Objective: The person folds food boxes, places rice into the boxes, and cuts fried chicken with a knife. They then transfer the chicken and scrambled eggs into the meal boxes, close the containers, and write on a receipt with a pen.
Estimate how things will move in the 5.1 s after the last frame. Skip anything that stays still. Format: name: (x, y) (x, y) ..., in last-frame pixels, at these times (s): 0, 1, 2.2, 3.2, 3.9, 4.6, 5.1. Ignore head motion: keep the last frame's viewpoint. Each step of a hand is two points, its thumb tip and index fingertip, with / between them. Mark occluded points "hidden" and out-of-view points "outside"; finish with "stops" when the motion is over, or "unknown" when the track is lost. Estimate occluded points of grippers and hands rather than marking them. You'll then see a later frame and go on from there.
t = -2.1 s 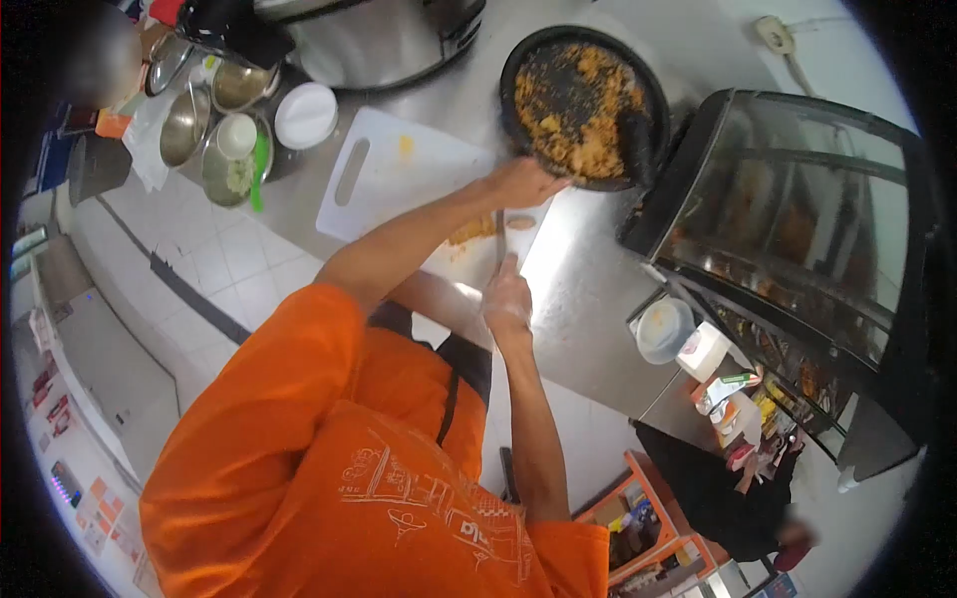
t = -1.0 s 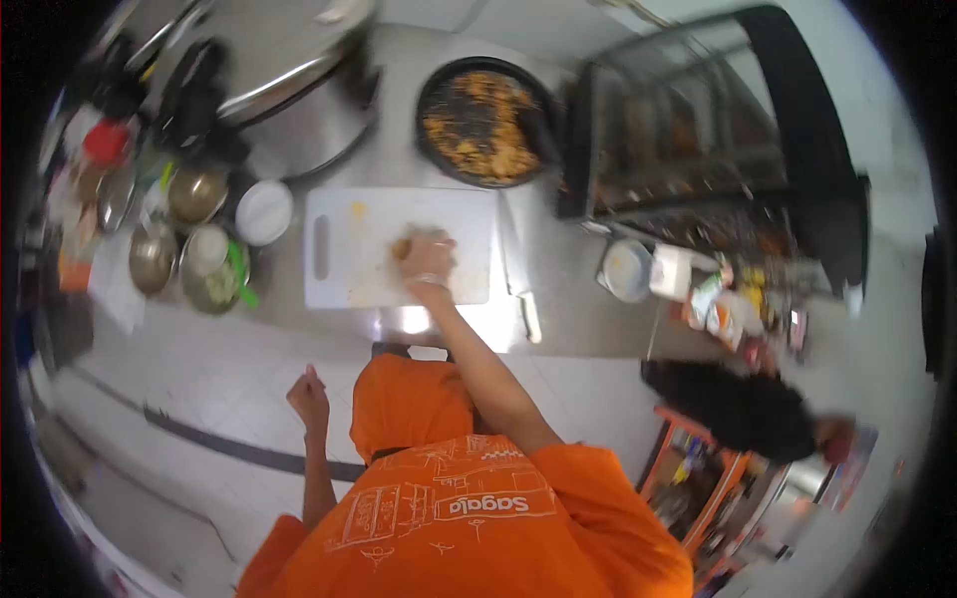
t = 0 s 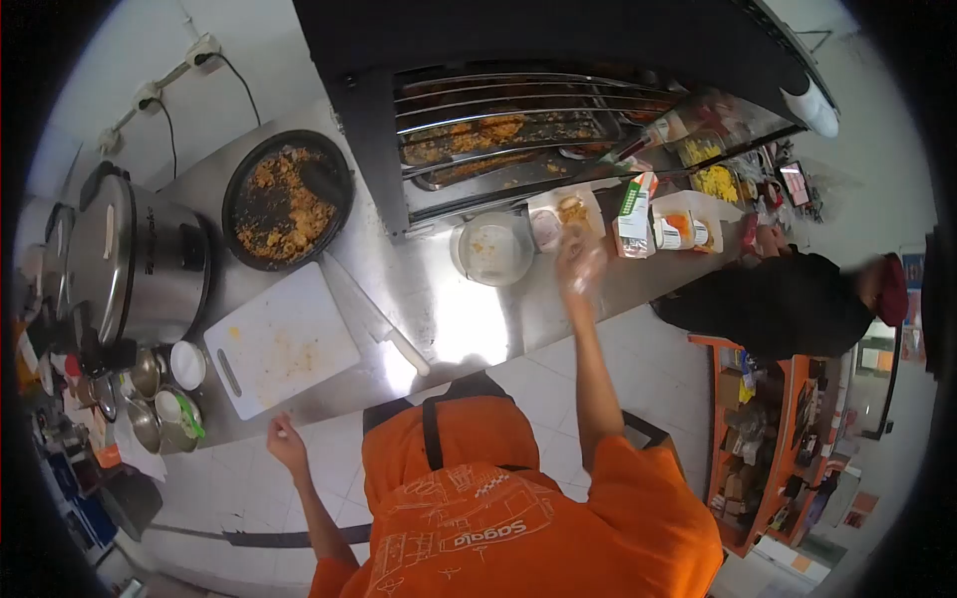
white-handled kitchen knife: (377, 318) (411, 304) (307, 318) hidden (412, 290) stops
white cutting board: (281, 341) (290, 359) (260, 382) (318, 328) stops
sliding glass warmer door: hidden hidden hidden (594, 142) (644, 137) (467, 155) (445, 151)
left hand: (279, 414)/(282, 417) (242, 416)/(234, 408) (222, 455)/(212, 446) (298, 281)/(303, 273) (331, 239)/(306, 234) (461, 245)/(432, 231) (575, 204)/(571, 194)
right hand: (562, 239)/(570, 231) (418, 352)/(426, 332) (320, 348)/(321, 324) (317, 325)/(307, 297) (614, 166)/(648, 152) (471, 224)/(450, 186) (611, 296)/(609, 303)

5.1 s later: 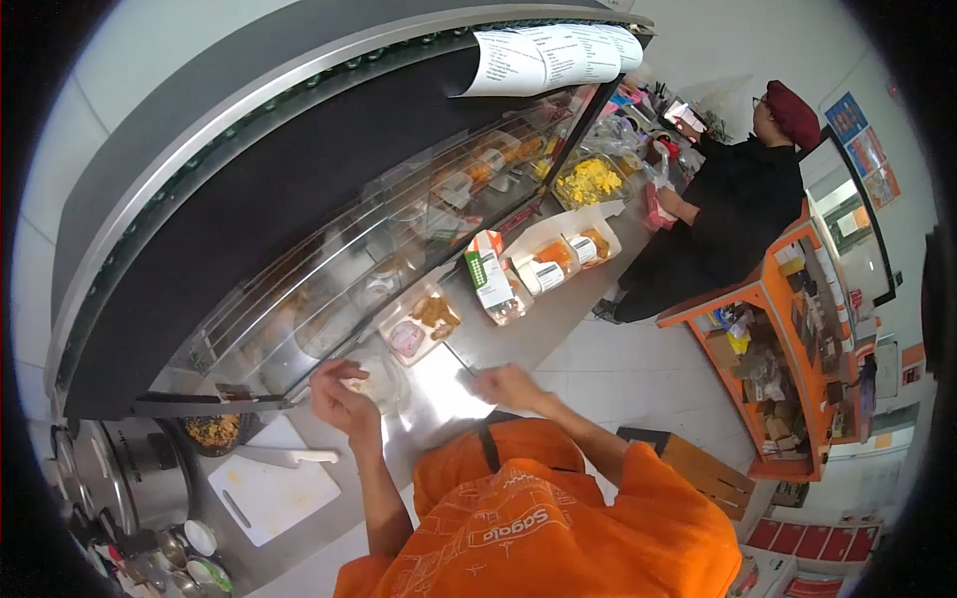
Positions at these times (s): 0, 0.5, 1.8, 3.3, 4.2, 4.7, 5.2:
serving scoop: hidden hidden (547, 157) (553, 156) (594, 174) (463, 297) (431, 311)
portion of scrambled egg: hidden hidden hidden (555, 149) (595, 162) (461, 298) (433, 333)
left hand: (331, 370)/(330, 358) (490, 308)/(475, 287) (524, 188)/(533, 188) (526, 186)/(525, 190) (573, 236)/(571, 237) (468, 362)/(459, 359) (418, 346)/(406, 323)
right hand: (476, 387)/(482, 390) (589, 194)/(585, 193) (568, 152)/(567, 153) (568, 140)/(572, 144) (614, 158)/(617, 164) (483, 289)/(483, 293) (450, 320)/(452, 320)

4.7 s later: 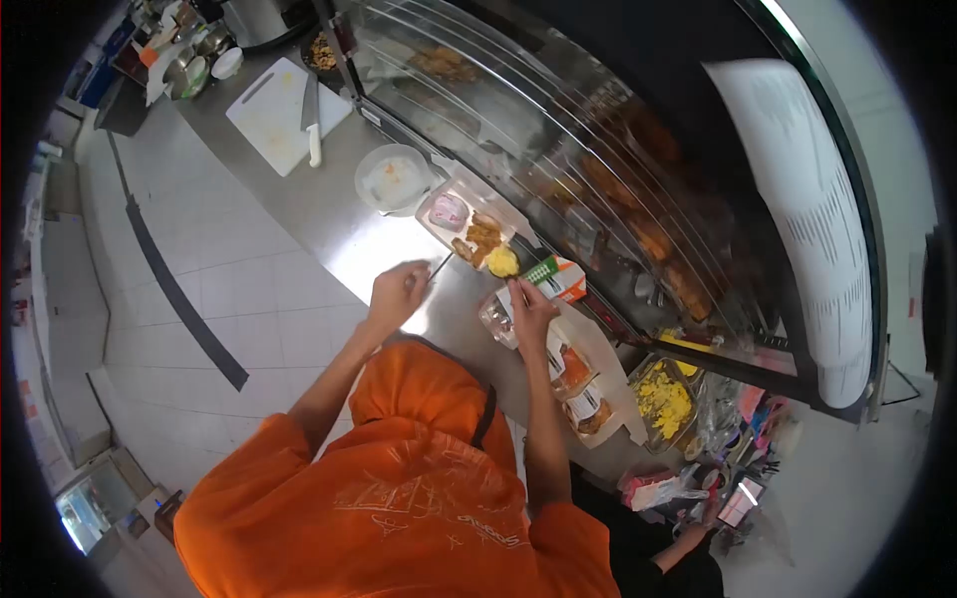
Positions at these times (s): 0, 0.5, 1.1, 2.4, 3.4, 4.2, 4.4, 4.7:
serving scoop: (507, 269) (487, 239) (490, 236) (654, 414) stops
portion of scrambled egg: (501, 262) (460, 240) (462, 230) (462, 230) (462, 230) (462, 230) (462, 230) hidden
printed paper receipt: (755, 105) (755, 105) (755, 105) (753, 103) (557, 187) (446, 233) (438, 246) (442, 210)
left hand: (424, 275)/(427, 266) (444, 228)/(466, 211) (440, 218)/(450, 206) (742, 72)/(713, 77) (520, 242)/(515, 228) (422, 232)/(440, 201) (425, 197)/(427, 189) (428, 198)/(425, 199)
right hand: (513, 281)/(509, 283) (474, 254)/(475, 257) (465, 243)/(468, 249) (707, 419)/(708, 419) (735, 430)/(734, 424) (447, 243)/(463, 237) (443, 245)/(456, 235) (450, 218)/(462, 201)

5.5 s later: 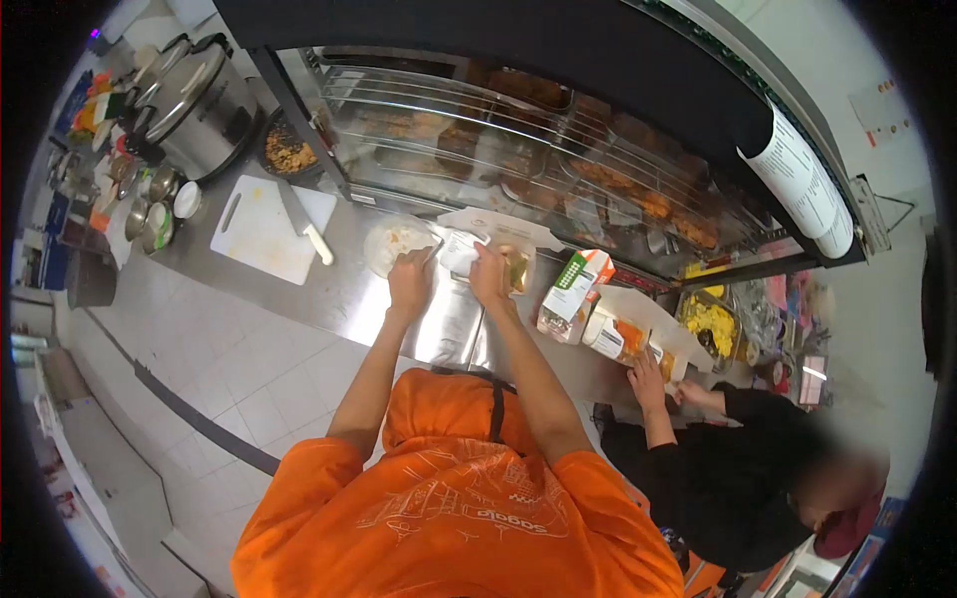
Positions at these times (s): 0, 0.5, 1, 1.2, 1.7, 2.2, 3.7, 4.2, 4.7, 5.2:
paper meal box with rice and chicken: (493, 257) (498, 257) (480, 258) (478, 253) (478, 251) (467, 251) stops
red and white paper food box: hidden hidden hidden hidden hidden hidden (102, 190) (85, 181) (61, 196) (63, 254)
left hand: (428, 262)/(430, 248) (393, 324)/(388, 313) (339, 455)/(335, 454) (325, 471)/(326, 474) (232, 442)/(234, 442) (224, 428)/(227, 434) (100, 206)/(99, 190) (97, 203)/(95, 191) (61, 211)/(56, 203) (77, 264)/(65, 239)
right hand: (474, 261)/(476, 243) (478, 259)/(480, 244) (466, 256)/(462, 238) (472, 251)/(473, 240) (457, 255)/(464, 238) (226, 220)/(231, 215) (105, 189)/(107, 191) (82, 178)/(85, 175) (61, 204)/(63, 197) (53, 271)/(58, 269)

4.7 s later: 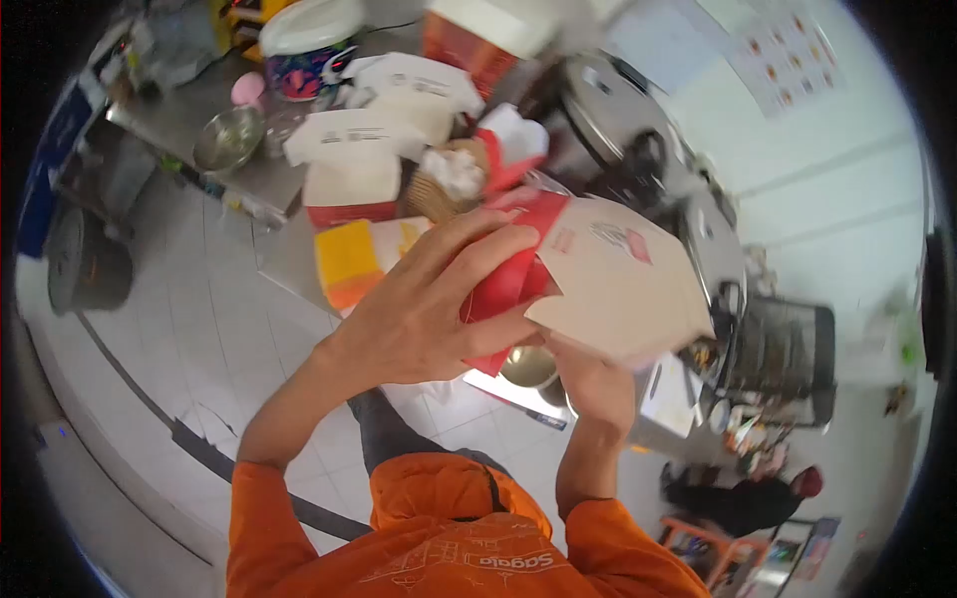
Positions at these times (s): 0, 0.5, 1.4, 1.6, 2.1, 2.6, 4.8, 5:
red and white paper food box: (546, 277) (748, 497) (703, 419) (685, 397) (725, 398) (693, 391) (726, 382) (726, 382)
red and white paper food box: hidden (737, 500) (697, 449) (691, 411) (723, 409) (698, 412) (722, 400) (722, 400)
steel rice cooker lid: (616, 112) (616, 112) (616, 112) (616, 112) (616, 112) (708, 263) hidden (745, 262)
left hand: (498, 333)/(524, 300) (695, 489)/(732, 470) (682, 440)/(698, 403) (696, 420)/(705, 397) (737, 311)/(731, 289) (740, 322)/(742, 306) unknown
right hand: (544, 315)/(543, 284) (748, 510)/(743, 505) (698, 433)/(696, 430) (686, 402)/(683, 398) (714, 407)/(713, 401) (688, 409)/(686, 409) unknown

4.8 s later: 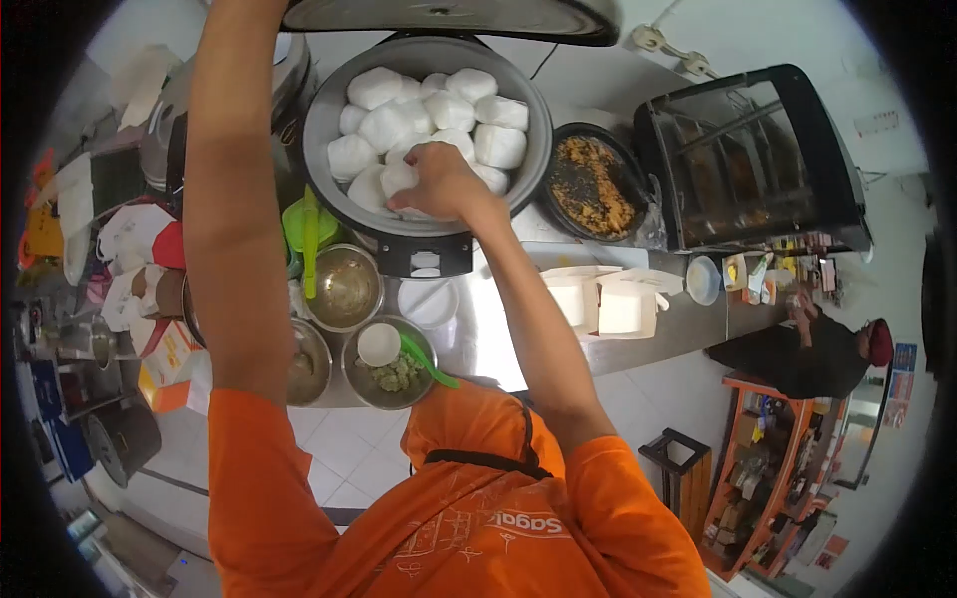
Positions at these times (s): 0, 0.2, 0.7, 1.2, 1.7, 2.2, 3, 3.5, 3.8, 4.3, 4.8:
red and white paper food box: (567, 300) (567, 300) (591, 313) (631, 325) (696, 316) stops
red and white paper food box: (628, 306) (628, 306) (628, 308) (669, 327) (717, 313) (729, 314) stops
steel rice cooker lid: hidden (469, 77) (450, 118) (450, 118) (450, 118) (450, 118) (450, 118) (450, 118) hidden hidden hidden
paper-wrapped rice portion: hidden (525, 254) (562, 314) (613, 333) (689, 317) stops
paper-wrapped rice portion: hidden (542, 234) (605, 313) (642, 325) (702, 314) (717, 317) stops

